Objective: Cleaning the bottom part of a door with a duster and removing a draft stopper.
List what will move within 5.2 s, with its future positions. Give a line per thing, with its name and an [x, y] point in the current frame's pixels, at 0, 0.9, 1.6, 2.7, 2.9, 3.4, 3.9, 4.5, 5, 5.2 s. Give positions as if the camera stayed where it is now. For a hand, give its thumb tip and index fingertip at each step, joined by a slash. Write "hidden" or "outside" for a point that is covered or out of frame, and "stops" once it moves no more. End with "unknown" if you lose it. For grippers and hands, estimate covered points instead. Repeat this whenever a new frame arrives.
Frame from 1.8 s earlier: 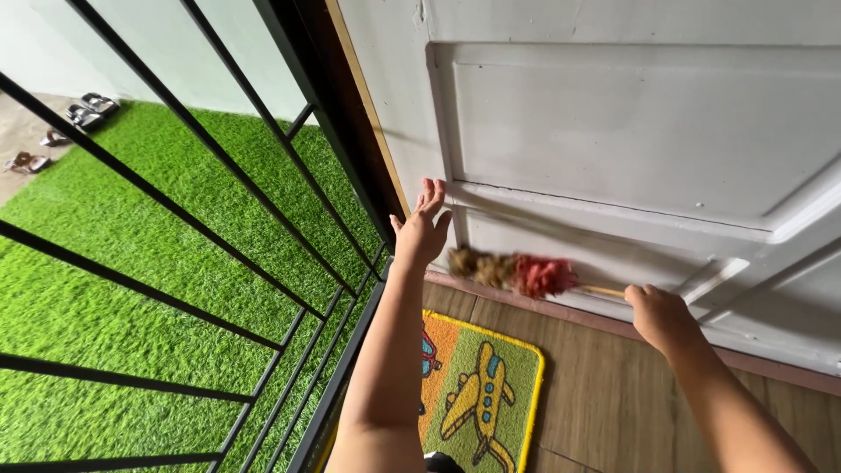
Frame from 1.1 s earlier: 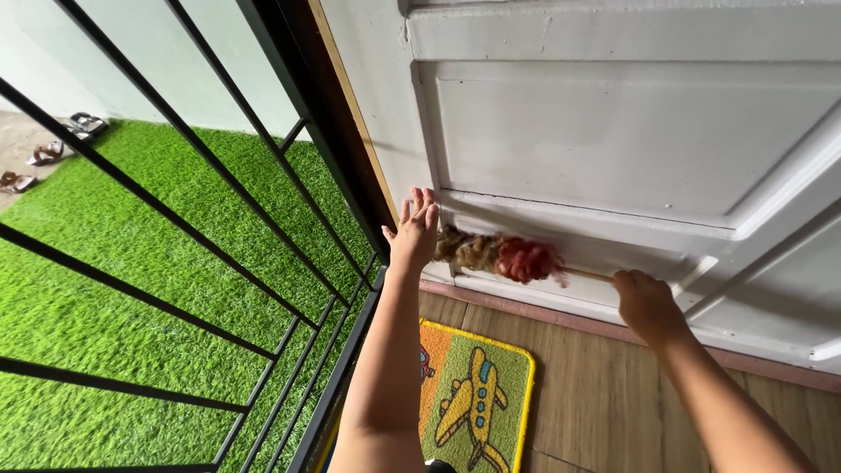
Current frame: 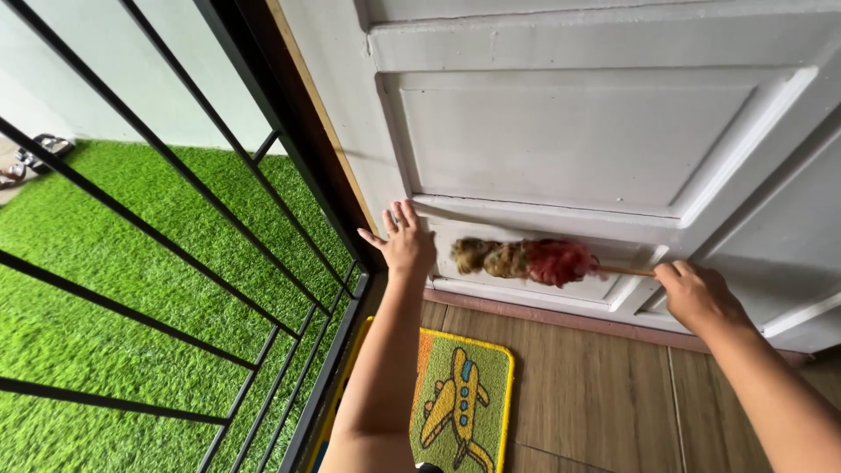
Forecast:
red and brown feather duster: [545, 261] [582, 253] [690, 269] [666, 264] [606, 263] [500, 261] [508, 289] [499, 288] [494, 267] [449, 286]
left hand: [429, 230]/[403, 196] [463, 232]/[459, 198] [460, 230]/[460, 196] [452, 227]/[460, 198] [440, 210]/[445, 201] [404, 215]/[407, 196] [409, 223]/[417, 200] [407, 227]/[416, 201] [407, 231]/[416, 202] [412, 227]/[419, 210]
right hand: [669, 274]/[661, 273] [712, 284]/[699, 286] outside/[840, 309] [811, 298]/[815, 303] [738, 288]/[734, 294] [595, 309]/[597, 304] [600, 309]/[597, 306] [588, 309]/[586, 312] [574, 307]/[575, 311] [537, 318]/[540, 326]

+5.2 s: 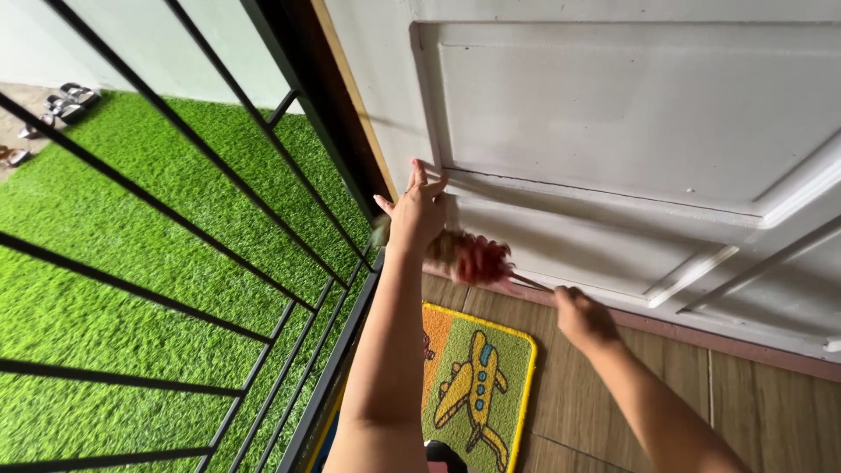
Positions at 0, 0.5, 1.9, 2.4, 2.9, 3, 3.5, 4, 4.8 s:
red and brown feather duster: [470, 258] [464, 271] [696, 312] outside outside outside outside outside outside
long pinkish-brown draft stopper: [624, 319] [624, 319] [593, 296] [722, 309] [815, 312] [819, 308] outside outside outside
left hand: [439, 194]/[447, 176] [355, 180]/[360, 179] [420, 275]/[421, 266] [506, 285]/[504, 279] [560, 301]/[549, 275] [565, 302]/[551, 275] [627, 317]/[613, 278] [723, 347]/[708, 308] [808, 370]/[805, 342]
right hand: [561, 297]/[562, 305] [537, 305]/[545, 315] outside unknown

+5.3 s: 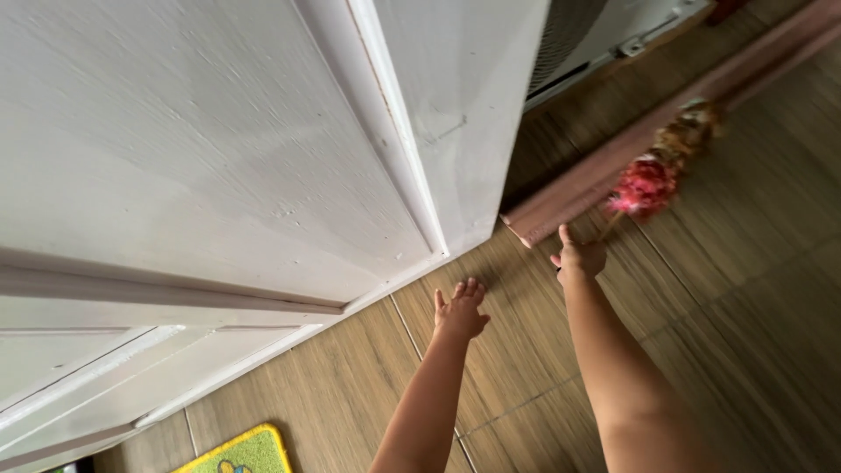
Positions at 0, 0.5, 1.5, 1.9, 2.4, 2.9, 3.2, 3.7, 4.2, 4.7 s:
red and brown feather duster: [650, 177] [636, 177] [729, 198] [697, 221] outside [806, 304] [572, 244] [12, 323] outside hidden
long pinkish-brown draft stopper: [664, 131] [641, 149] [527, 251] [538, 256] [646, 256] [511, 419] outside hidden hidden hidden
left hand: [490, 318]/[482, 282] [490, 321]/[481, 287] [343, 321]/[353, 321] [344, 334]/[354, 332] [311, 362]/[326, 345] outside outside outside outside unknown
right hand: [561, 225]/[582, 229] [535, 239]/[563, 241] [623, 240]/[630, 250] [593, 228]/[613, 236] [645, 278]/[667, 290] [558, 413]/[578, 392] [462, 421]/[475, 371] outside/[118, 466] outside outside

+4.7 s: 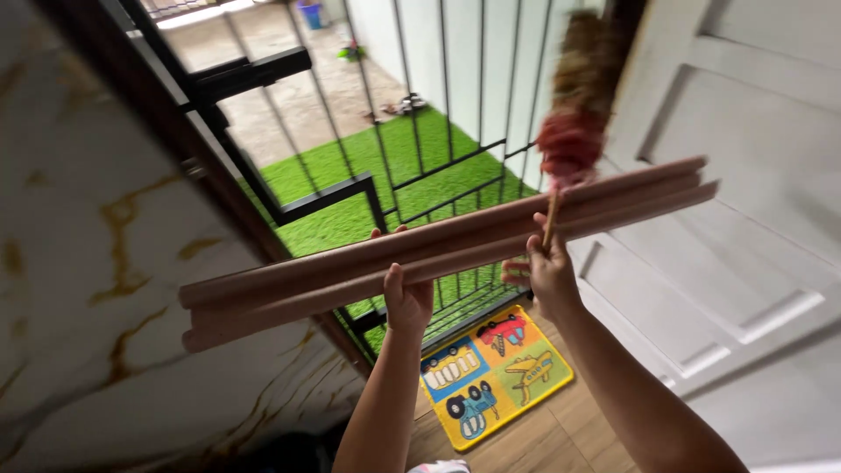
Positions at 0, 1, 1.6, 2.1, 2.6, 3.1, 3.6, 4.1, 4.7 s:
red and brown feather duster: [572, 134] [279, 209] [274, 210] [296, 224] [304, 241] [292, 286] [323, 293] [340, 299] [346, 207]
long pinkish-brown draft stopper: [460, 246] [334, 195] [313, 201] [328, 216] [337, 235] [322, 268] [350, 286] [358, 295] [363, 206]
black metal barred gate: [414, 164] [414, 164] [414, 164] [414, 164] [414, 164] [414, 164] [414, 164] [414, 164] [334, 16]
left hand: [397, 268]/[379, 234] [264, 207]/[273, 193] [250, 205]/[259, 196] [278, 218]/[281, 209] [294, 237]/[295, 229] [282, 286]/[278, 279] [308, 288]/[313, 283] [329, 294]/[331, 290] [332, 201]/[334, 198]
right hand: [533, 241]/[539, 217] [355, 165]/[358, 165] [293, 58]/[294, 53] [287, 63]/[288, 73] [316, 78]/[318, 74] [385, 244]/[388, 240] [378, 262]/[382, 269] [380, 260]/[382, 264] [339, 90]/[342, 84]

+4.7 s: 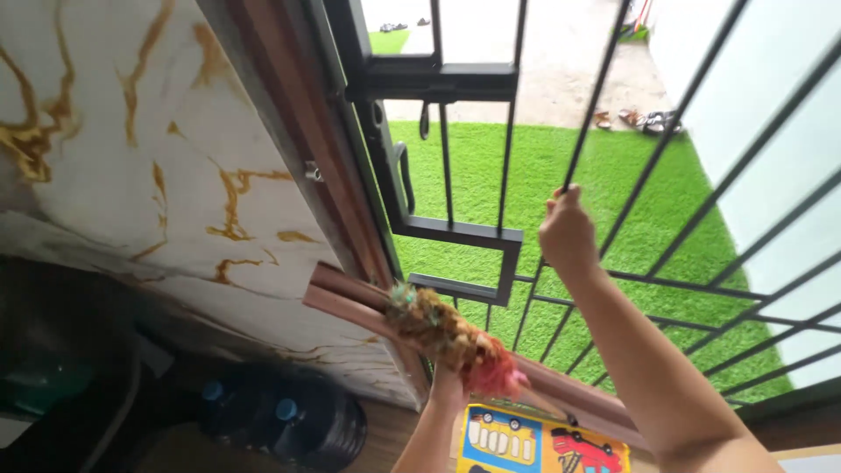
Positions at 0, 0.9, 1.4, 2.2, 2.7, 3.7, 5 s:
red and brown feather duster: [476, 357] [508, 258] [518, 233] [560, 178] [568, 111] [562, 89] [642, 39]
long pinkish-brown draft stopper: [499, 372] [521, 269] [538, 254] [578, 219] [588, 144] [589, 110] outside
black metal barred gate: [611, 250] [609, 160] [670, 155] [785, 188] hidden hidden hidden
left hand: [461, 342]/[469, 331] [500, 240]/[505, 233] [509, 214]/[527, 217] [554, 164]/[570, 170] [568, 103]/[581, 105] [555, 83]/[568, 81] outside
right hand: [554, 203]/[564, 193] [571, 119]/[573, 121] [671, 105]/[657, 124] outside unknown

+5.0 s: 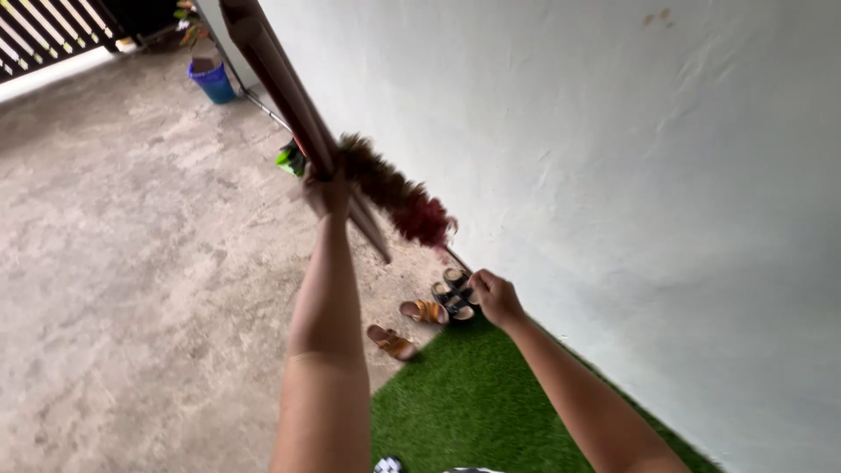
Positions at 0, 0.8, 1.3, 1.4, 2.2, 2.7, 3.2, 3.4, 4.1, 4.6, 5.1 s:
red and brown feather duster: [413, 210] [421, 210] [476, 193] [450, 155] [518, 80] [491, 70] [549, 38] [466, 53] [470, 44] [536, 106] [499, 250]
long pinkish-brown draft stopper: [326, 155] [354, 113] [370, 77] [376, 85] [451, 159] [459, 180] [454, 174] [456, 156] [458, 128] [457, 98] [435, 46]
left hand: [339, 159]/[327, 156] [371, 126]/[372, 125] [382, 84]/[384, 92] [385, 84]/[388, 87] [443, 107]/[452, 103] [456, 120]/[464, 114] [450, 118]/[457, 112] [453, 111]/[460, 101] [451, 96]/[460, 80] [446, 78]/[456, 62] [421, 33]/[428, 15]
right hand: [472, 277]/[469, 286] [455, 273]/[454, 281] [481, 264]/[479, 275] [467, 233]/[462, 244] [472, 175]/[466, 178] [487, 163]/[486, 163] [500, 150]/[498, 154] [475, 163]/[475, 161] [479, 151]/[479, 153] [522, 205]/[521, 210] [512, 311]/[512, 313]

